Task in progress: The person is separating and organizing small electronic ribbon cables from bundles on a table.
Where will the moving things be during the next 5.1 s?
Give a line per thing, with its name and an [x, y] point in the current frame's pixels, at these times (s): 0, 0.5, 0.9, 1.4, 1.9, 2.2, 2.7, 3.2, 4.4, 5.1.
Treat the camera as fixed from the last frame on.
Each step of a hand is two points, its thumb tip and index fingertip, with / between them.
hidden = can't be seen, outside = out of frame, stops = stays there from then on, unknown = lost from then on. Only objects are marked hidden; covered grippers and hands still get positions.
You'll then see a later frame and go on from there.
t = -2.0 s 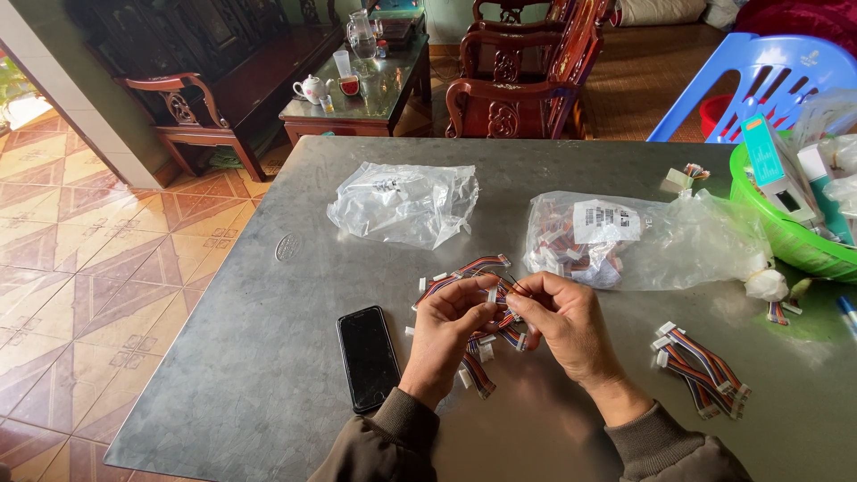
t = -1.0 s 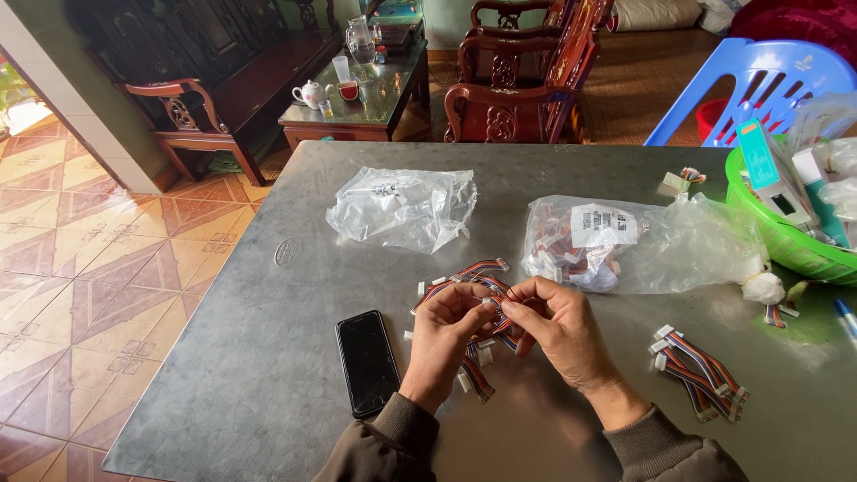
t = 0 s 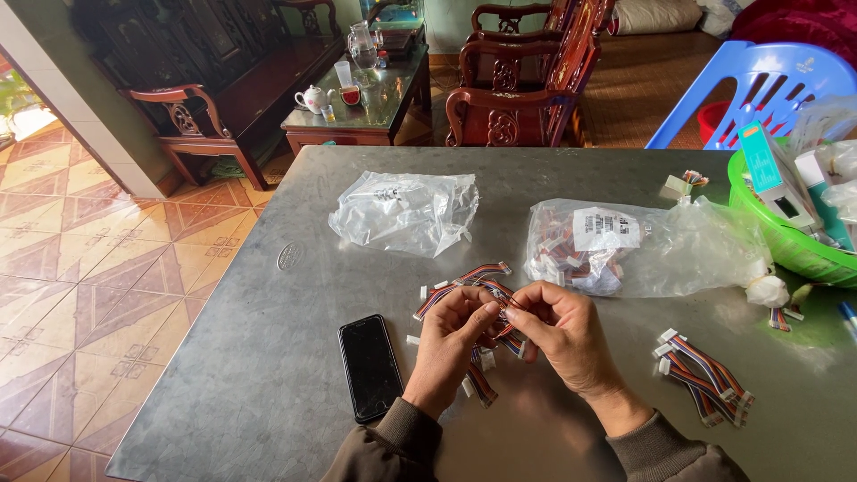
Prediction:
left hand: [498, 303]/[494, 311] [499, 304]/[497, 313] [507, 321]/[506, 306] [505, 323]/[503, 298] stops
right hand: [509, 310]/[510, 320] [513, 308]/[514, 319] [520, 311]/[524, 324] [522, 312]/[526, 322] [524, 310]/[528, 320] [522, 312]/[527, 321] [515, 310]/[521, 319] [513, 309]/[515, 313] stops

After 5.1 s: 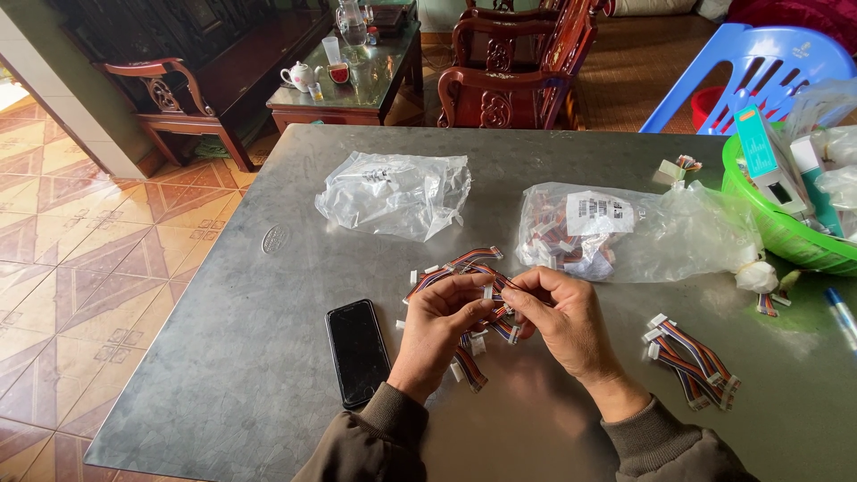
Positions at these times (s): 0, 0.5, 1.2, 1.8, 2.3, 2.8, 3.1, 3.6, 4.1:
left hand: [494, 303]/[491, 279] [483, 293]/[481, 280] [491, 295]/[486, 285] [492, 289]/[490, 290] [490, 291]/[491, 293] [490, 294]/[488, 302] [490, 293]/[488, 303] [493, 294]/[491, 301] [492, 305]/[494, 290]
right hand: [502, 291]/[504, 299] [517, 271]/[496, 298] [495, 297]/[495, 301] [498, 300]/[499, 303] [501, 296]/[505, 300] [508, 297]/[508, 307] [508, 297]/[508, 306] [510, 297]/[511, 308] [517, 294]/[515, 304]

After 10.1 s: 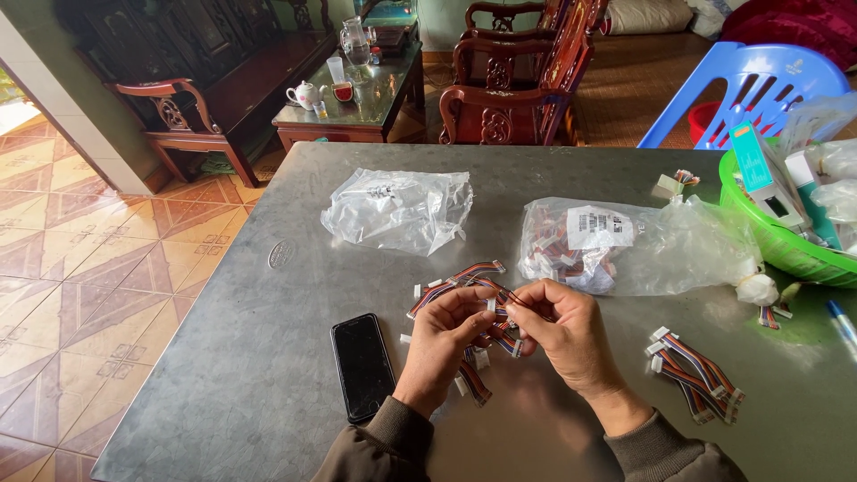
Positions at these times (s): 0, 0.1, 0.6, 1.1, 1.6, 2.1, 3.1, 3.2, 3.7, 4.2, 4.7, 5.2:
left hand: [492, 312]/[494, 295] [492, 311]/[494, 294] [491, 311]/[493, 295] [492, 312]/[496, 294] [494, 313]/[501, 296] [494, 310]/[490, 309] [493, 311]/[489, 313] [494, 310]/[490, 313] [493, 308]/[490, 314] [491, 310]/[487, 318] [497, 314]/[498, 312] [499, 321]/[500, 304]

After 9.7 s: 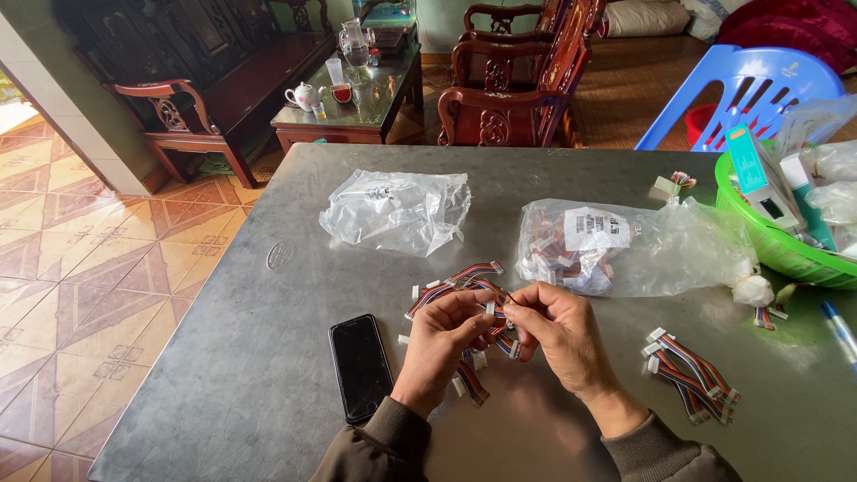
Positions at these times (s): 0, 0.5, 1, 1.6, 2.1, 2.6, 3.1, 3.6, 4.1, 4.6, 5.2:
left hand: [492, 315]/[496, 298] [492, 315]/[497, 298] [492, 316]/[499, 298] [495, 312]/[491, 315] [487, 305]/[484, 310] [491, 308]/[487, 312] [490, 305]/[488, 315] [490, 306]/[490, 316] [491, 307]/[490, 317] [492, 319]/[501, 302] [494, 316]/[498, 302]

